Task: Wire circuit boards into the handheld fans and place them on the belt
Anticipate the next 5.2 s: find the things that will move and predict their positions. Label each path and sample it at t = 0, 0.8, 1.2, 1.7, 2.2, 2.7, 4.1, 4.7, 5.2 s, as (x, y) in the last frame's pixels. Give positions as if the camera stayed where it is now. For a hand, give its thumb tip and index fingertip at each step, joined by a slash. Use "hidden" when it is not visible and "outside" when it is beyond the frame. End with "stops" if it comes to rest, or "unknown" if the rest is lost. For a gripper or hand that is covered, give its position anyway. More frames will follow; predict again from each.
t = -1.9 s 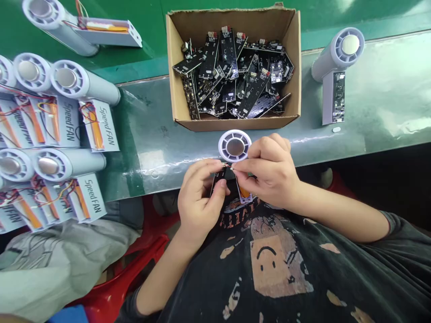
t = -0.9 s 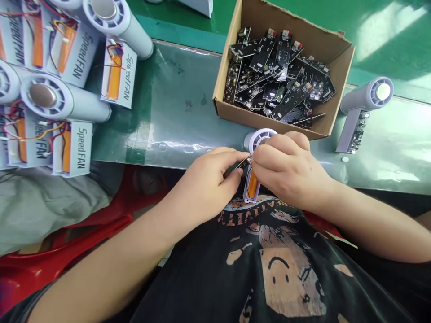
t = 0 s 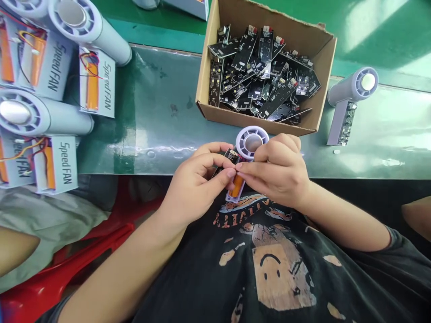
left hand: (239, 168)/(234, 176) (229, 172)/(229, 149) (231, 170)/(227, 138) (233, 172)/(231, 144) (232, 178)/(242, 151) (225, 168)/(225, 145) (230, 168)/(232, 151) (227, 166)/(232, 152) (227, 173)/(236, 156)
right hand: (241, 170)/(238, 170) (246, 153)/(246, 164) (246, 151)/(246, 161) (247, 148)/(246, 159) (245, 150)/(245, 162) (256, 176)/(245, 177) (247, 151)/(249, 167) (243, 151)/(245, 164) (238, 153)/(239, 161)

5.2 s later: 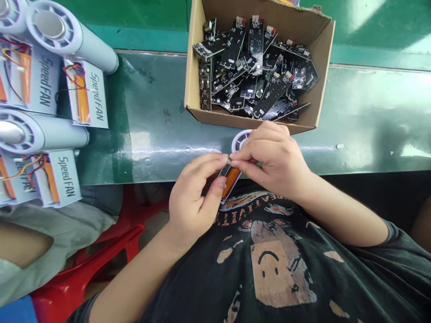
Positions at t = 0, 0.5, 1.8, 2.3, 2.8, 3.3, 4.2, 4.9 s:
black circuit board: (224, 171) (225, 187) (262, 184) (257, 179) stops
left hand: (223, 178)/(230, 161) (229, 217)/(230, 158) (238, 171)/(245, 167) (240, 179)/(239, 174) (238, 168)/(243, 169) (232, 187)/(239, 178) (240, 183)/(243, 172) (240, 183)/(245, 174)
right hand: (232, 157)/(234, 164) (239, 197)/(250, 190) (264, 193)/(258, 191) (259, 185)/(253, 186) (257, 183)/(251, 184) (257, 184)/(251, 185) (258, 185)/(250, 179) (256, 189)/(252, 188)

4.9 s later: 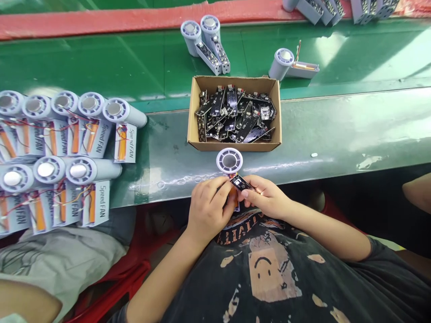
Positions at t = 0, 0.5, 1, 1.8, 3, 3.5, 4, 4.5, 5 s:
black circuit board: (242, 185) (240, 193) (241, 193) (241, 194) (243, 192) (243, 192) (237, 199) (244, 185) (246, 183)
left hand: (231, 193)/(233, 184) (230, 194)/(234, 183) (231, 194)/(235, 182) (231, 194)/(237, 180) (232, 194)/(237, 179) (233, 194)/(237, 179) (233, 186)/(236, 178) (223, 185)/(222, 182) (226, 200)/(229, 184)
right hand: (239, 193)/(239, 194) (239, 193)/(242, 197) (238, 193)/(245, 197) (238, 199)/(239, 194) (238, 191)/(243, 193) (238, 191)/(242, 194) (236, 208)/(239, 203) (245, 194)/(245, 193) (247, 192)/(245, 191)

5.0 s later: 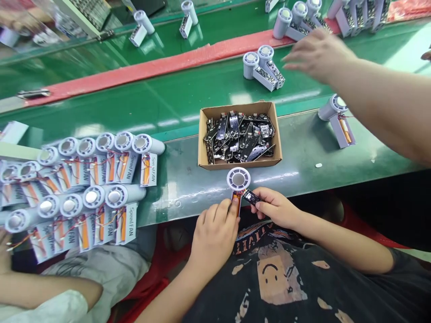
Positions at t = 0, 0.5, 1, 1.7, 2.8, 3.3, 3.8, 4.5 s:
black circuit board: (252, 198) (251, 198) (250, 199) (246, 212) (245, 198) (248, 197) (250, 197) (252, 195)
left hand: (235, 215)/(236, 200) (243, 208)/(237, 196) (231, 207)/(236, 196) (233, 201)/(238, 198) (228, 205)/(232, 194) (227, 198)/(234, 185) (234, 194)/(229, 176) (241, 199)/(240, 178)
right hand: (254, 207)/(252, 206) (256, 205)/(250, 203) (257, 206)/(247, 206) (255, 210)/(241, 209) (251, 205)/(240, 193) (255, 201)/(242, 192) (256, 202)/(244, 192) (253, 200)/(245, 190)

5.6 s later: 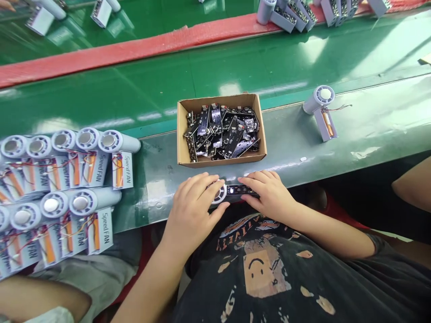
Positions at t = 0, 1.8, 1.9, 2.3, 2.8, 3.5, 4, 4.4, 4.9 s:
lavender handheld fan: (228, 192) (304, 129) (321, 115) (314, 117) (296, 120) stops
black circuit board: (239, 190) (312, 138) (331, 131) (325, 129) (305, 133) stops
lavender handheld fan: (322, 109) (322, 109) (322, 109) (322, 109) (324, 113) (217, 186) (212, 184) stops
black circuit board: hidden hidden hidden hidden hidden hidden hidden (191, 193) (183, 205)
left hand: (223, 200)/(225, 182) (167, 205)/(147, 188) (171, 206)/(153, 189) (176, 199)/(163, 184) (181, 200)/(175, 187) (213, 195)/(221, 186) (197, 186)/(196, 170) (199, 194)/(199, 177) (193, 204)/(196, 202)
right hand: (241, 195)/(236, 181) (313, 136)/(309, 132) (326, 130)/(321, 121) (318, 129)/(315, 123) (320, 124)/(329, 117) (233, 190)/(228, 176) (244, 129)/(242, 125) (202, 175)/(195, 168) (211, 192)/(209, 194)

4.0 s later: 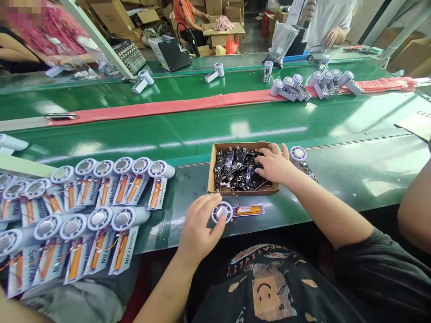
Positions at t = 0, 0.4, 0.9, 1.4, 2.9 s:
black circuit board: hidden (224, 218) (207, 230) (213, 239) (222, 236)
left hand: (222, 213)/(224, 199) (227, 220)/(227, 205) (216, 230)/(217, 228) (224, 232)/(227, 228) (224, 230)/(226, 226)
right hand: (259, 168)/(257, 164) (236, 204)/(231, 198) (231, 220)/(228, 222) (242, 216)/(240, 218) (237, 222)/(238, 228)

